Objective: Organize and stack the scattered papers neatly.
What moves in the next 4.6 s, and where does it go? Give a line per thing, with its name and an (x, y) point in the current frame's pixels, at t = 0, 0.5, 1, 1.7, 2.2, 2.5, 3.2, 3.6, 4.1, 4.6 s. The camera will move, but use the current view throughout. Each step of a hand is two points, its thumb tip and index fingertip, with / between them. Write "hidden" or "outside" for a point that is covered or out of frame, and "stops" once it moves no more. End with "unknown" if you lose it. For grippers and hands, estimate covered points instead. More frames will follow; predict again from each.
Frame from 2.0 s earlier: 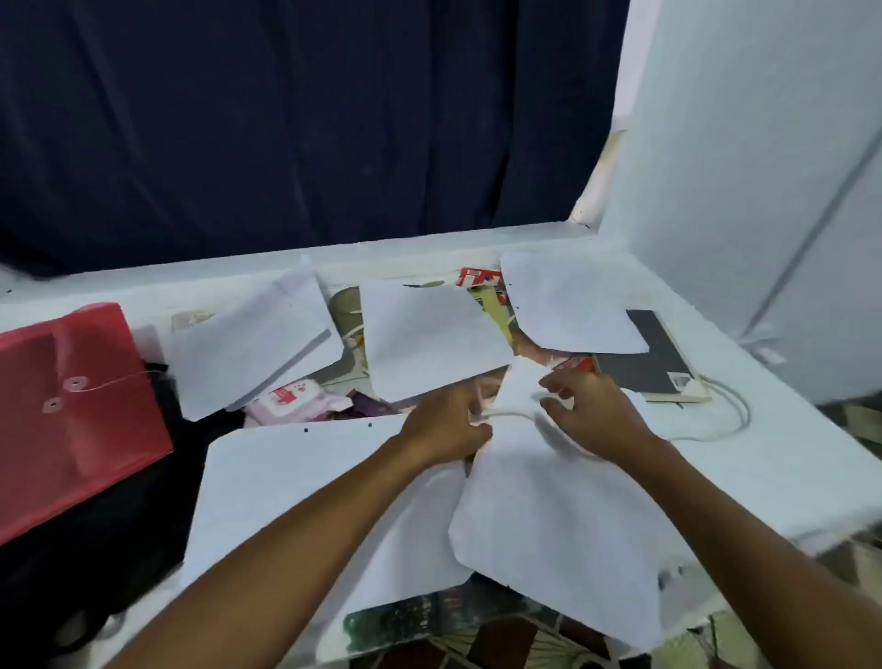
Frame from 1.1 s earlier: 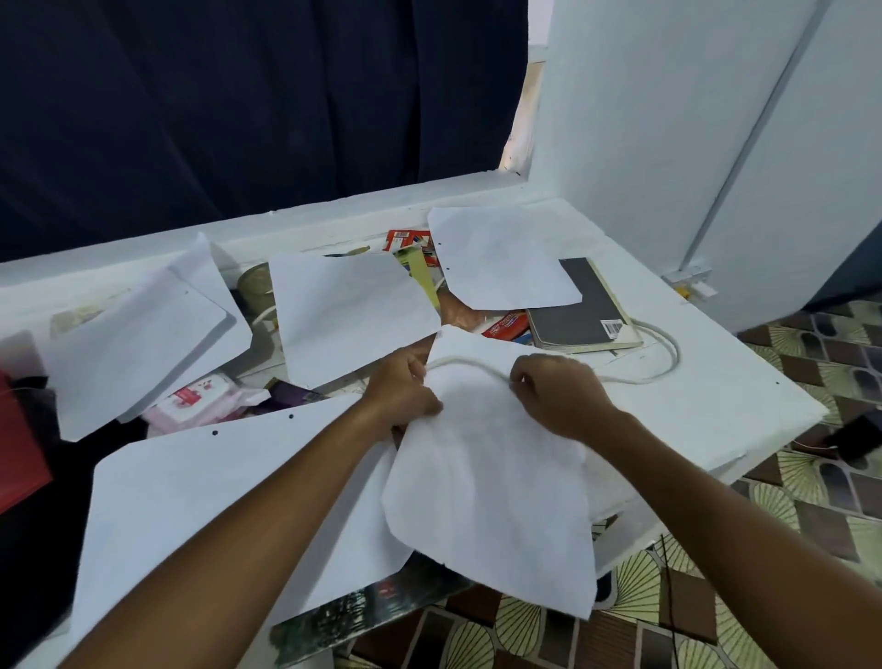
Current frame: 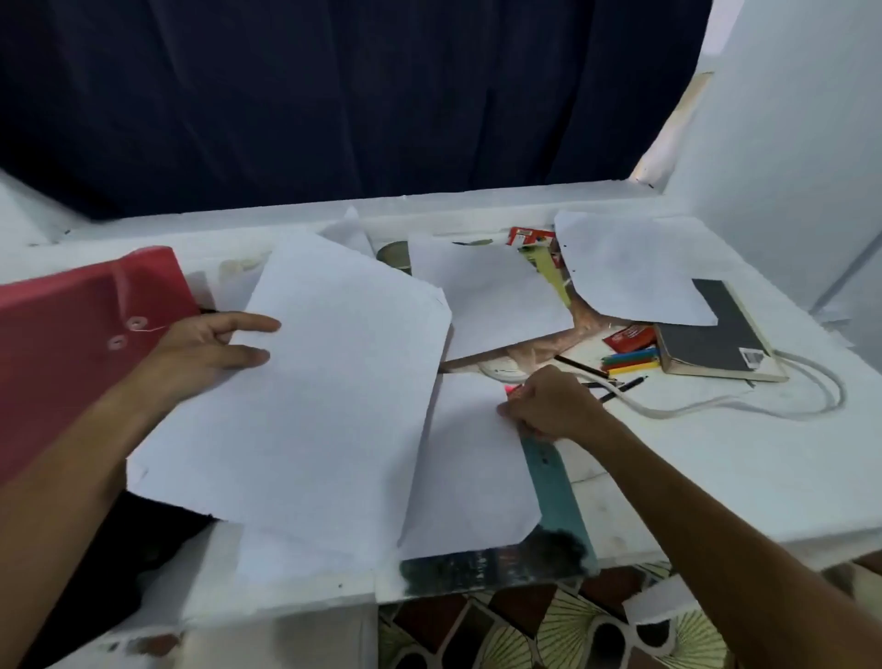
white paper sheet / stack: (310, 400) (281, 413) (250, 276) (267, 251) (401, 182) (418, 235) (418, 240) (475, 261) (504, 277) (513, 333)
white paper sheet: (462, 476) (369, 493) (324, 460) (327, 177) hidden hidden hidden hidden hidden hidden
white paper sheet: (631, 268) (631, 268) (631, 268) (631, 268) (631, 268) (631, 268) (631, 268) (640, 252) (654, 252) (580, 244)
left hand: (270, 358)/(282, 333) (240, 379)/(251, 356) (193, 231)/(218, 212) (323, 148)/(328, 82) (325, 128)/(339, 106) (333, 166)/(326, 143) (365, 226)/(373, 192) (439, 248)/(450, 224) (468, 254)/(473, 237) (481, 241)/(484, 245)
right hand: (500, 407)/(526, 412) (496, 409)/(502, 396) (516, 268)/(501, 272) (437, 47)/(452, 70) (491, 38)/outside (485, 194)/(477, 200) (539, 197)/(528, 205) (563, 264)/(574, 262) (580, 254)/(586, 258) (512, 252)/(510, 258)

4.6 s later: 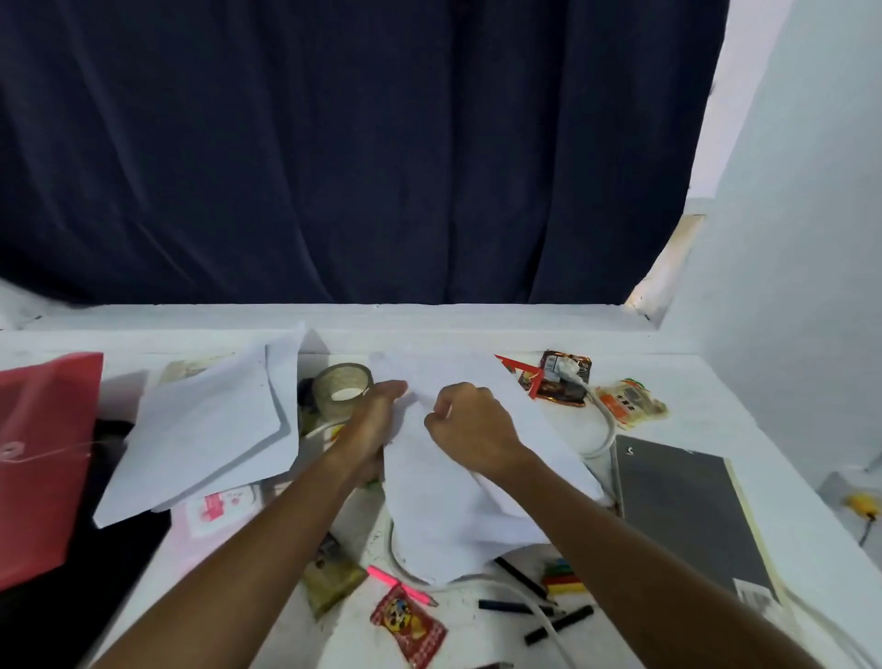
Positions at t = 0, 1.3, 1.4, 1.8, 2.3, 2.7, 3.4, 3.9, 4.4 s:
white paper sheet / stack: (434, 510) (327, 412) (331, 409) (317, 399) (374, 361) (322, 383) (9, 393) (66, 390) (112, 458)
white paper sheet: hidden (502, 407) (501, 363) (459, 297) hidden hidden hidden hidden hidden
white paper sheet: (193, 430) (193, 430) (193, 430) (193, 430) (193, 430) (193, 430) (222, 412) (208, 351) (124, 279)
left hand: (409, 390)/(417, 392) (272, 382)/(292, 355) (273, 385)/(295, 359) (276, 374)/(296, 346) (272, 286)/(311, 296) (250, 362)/(256, 323) outside outside (40, 443)/(59, 417)
right hand: (436, 413)/(436, 418) (526, 343)/(529, 336) (535, 303)/(537, 298) (518, 241)/(522, 236) (440, 302)/(453, 314) (390, 316)/(382, 307) (256, 366)/(289, 373) (237, 334)/(241, 337) (166, 250)/(155, 246)

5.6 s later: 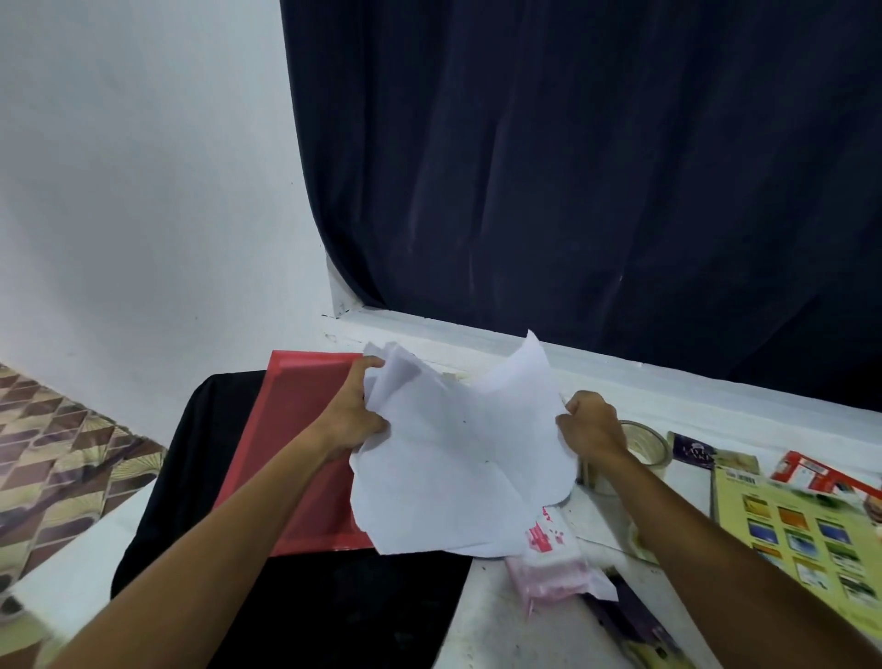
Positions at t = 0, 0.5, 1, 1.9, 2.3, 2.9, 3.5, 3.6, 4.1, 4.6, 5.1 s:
white paper sheet / stack: (427, 469) (437, 455) (468, 364) (551, 384) (695, 489) outside outside outside outside outside outside
white paper sheet: (524, 421) (527, 309) hidden hidden hidden hidden hidden hidden hidden hidden hidden
left hand: (391, 428)/(386, 366) (394, 415)/(403, 392) (400, 364)/(410, 362) (478, 388)/(482, 360) (593, 508)/(582, 449) outside/(690, 609) (734, 590)/(710, 573) (727, 570)/(697, 541) (688, 660)/(695, 643) outside outside
right hand: (567, 422)/(567, 417) (591, 321)/(583, 313) (533, 393)/(521, 389) (628, 432)/(624, 400) (829, 536)/(818, 506) outside outside outside outside outside outside

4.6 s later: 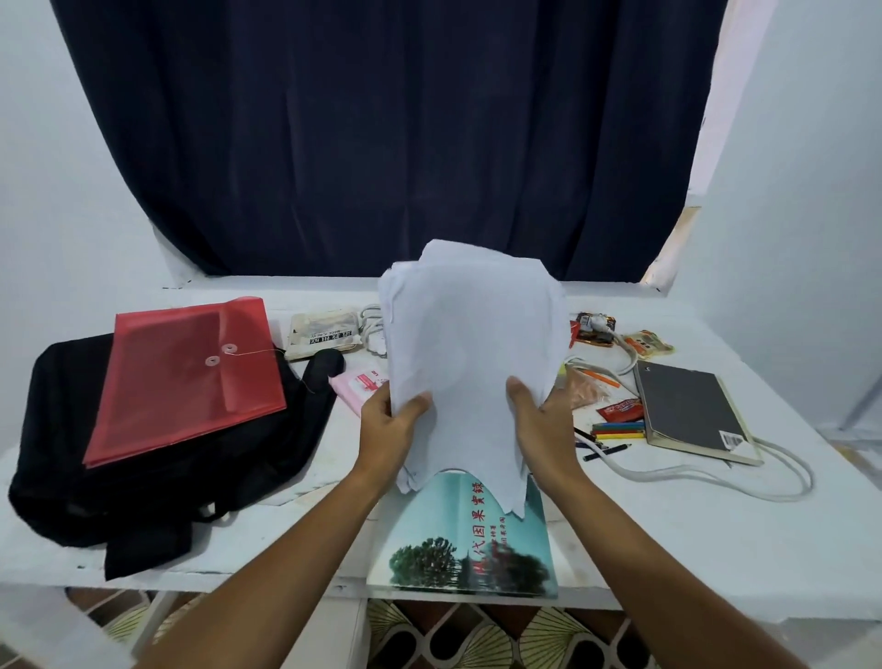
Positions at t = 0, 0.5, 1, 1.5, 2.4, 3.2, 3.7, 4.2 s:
white paper sheet / stack: (471, 366) (469, 376) (457, 392) (459, 393) (464, 388) (538, 339) (689, 415) (679, 410)
left hand: (424, 397)/(422, 385) (425, 429)/(414, 416) (420, 298)/(424, 221) (421, 298)/(427, 280) (419, 309)/(407, 269) (487, 361)/(488, 337) (628, 445)/(619, 416) (618, 454)/(607, 432)
right hand: (516, 377)/(519, 377) (511, 397)/(510, 396) (510, 404)/(509, 396) (529, 359)/(569, 315) (540, 297)/(532, 275) (588, 369)/(594, 355) (723, 476)/(723, 462) (717, 478)/(711, 470)

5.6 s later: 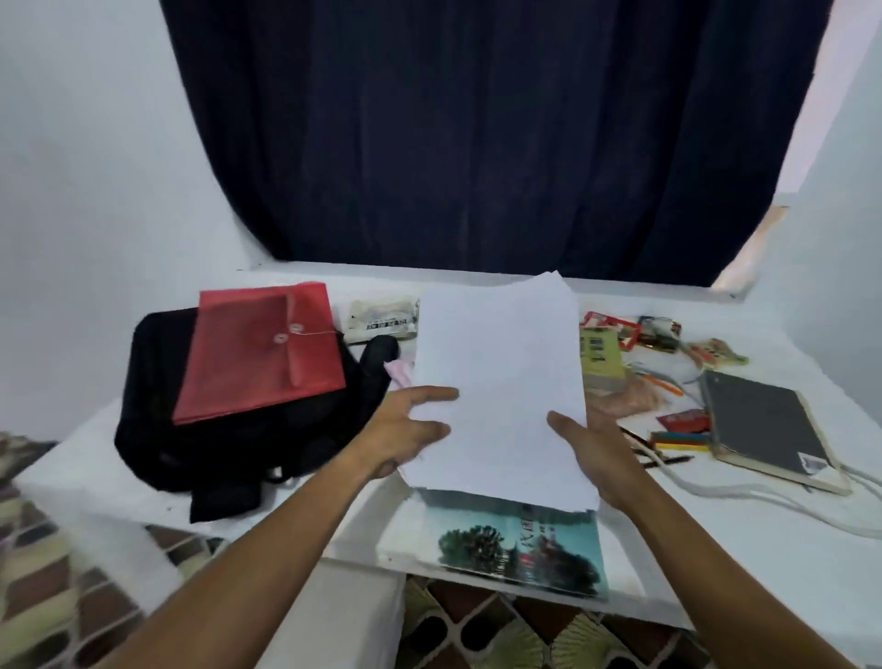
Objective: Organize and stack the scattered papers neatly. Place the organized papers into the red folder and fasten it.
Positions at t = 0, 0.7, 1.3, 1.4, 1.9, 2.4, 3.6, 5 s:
white paper sheet / stack: (499, 393) (351, 292) (343, 249) (372, 272) (442, 320) (442, 315) (389, 316) (362, 344)
red plastic folder: (262, 350) (262, 350) (275, 366) (296, 367) (298, 376) (293, 367) (314, 341) (282, 358)
left hand: (446, 431)/(457, 398) (264, 360)/(270, 358) (352, 329)/(354, 327) (366, 341)/(369, 359) (374, 382)/(341, 362) (344, 355)/(341, 355) (367, 290)/(343, 317) (352, 318)/(332, 345)
right hand: (549, 411)/(548, 392) (383, 316)/(386, 309) (380, 260)/(375, 254) (402, 271)/(398, 268) (462, 290)/(460, 290) (461, 279)/(459, 280) (407, 295)/(408, 295) (385, 349)/(373, 344)

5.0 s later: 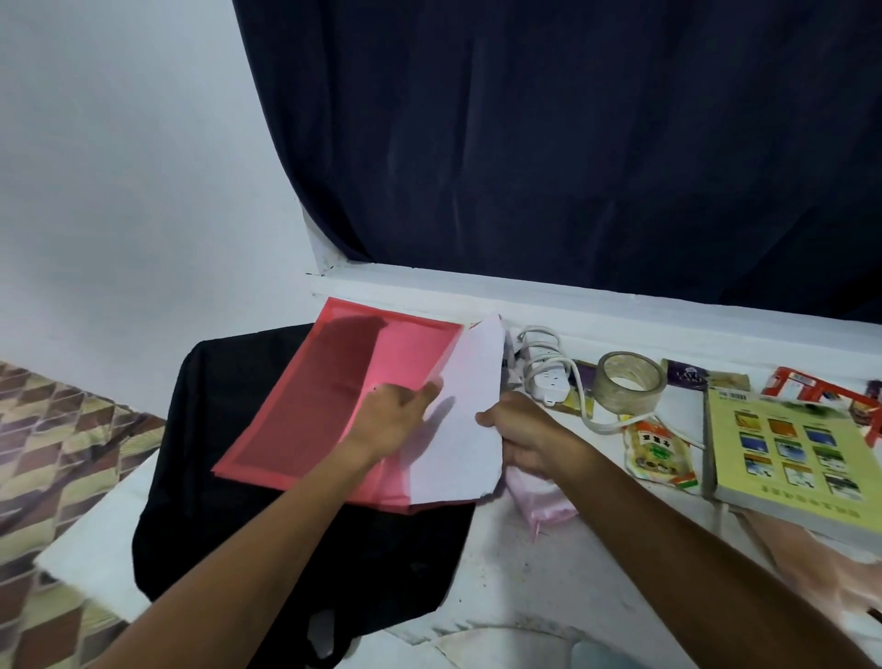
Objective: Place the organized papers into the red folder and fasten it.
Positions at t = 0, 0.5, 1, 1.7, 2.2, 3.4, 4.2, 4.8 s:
white paper sheet / stack: (448, 411) (422, 402) (365, 398) (386, 416) (355, 297) (408, 423) (394, 455) (400, 508)
red plastic folder: (345, 403) (371, 404) (380, 409) (400, 421) (361, 296) (395, 417) (390, 456) (396, 509)
left hand: (437, 382)/(409, 423) (408, 342)/(426, 390) (423, 333)/(442, 392) (328, 383)/(334, 378) (321, 320)/(325, 321) (358, 393)/(368, 369) (341, 433)/(349, 406) (331, 465)/(344, 467)
right hand: (481, 423)/(463, 411) (451, 400)/(437, 394) (430, 376)/(416, 382) (450, 375)/(442, 369) (442, 335)/(459, 325) (464, 276)/(452, 258) (449, 365)/(447, 372) (375, 457)/(372, 458)

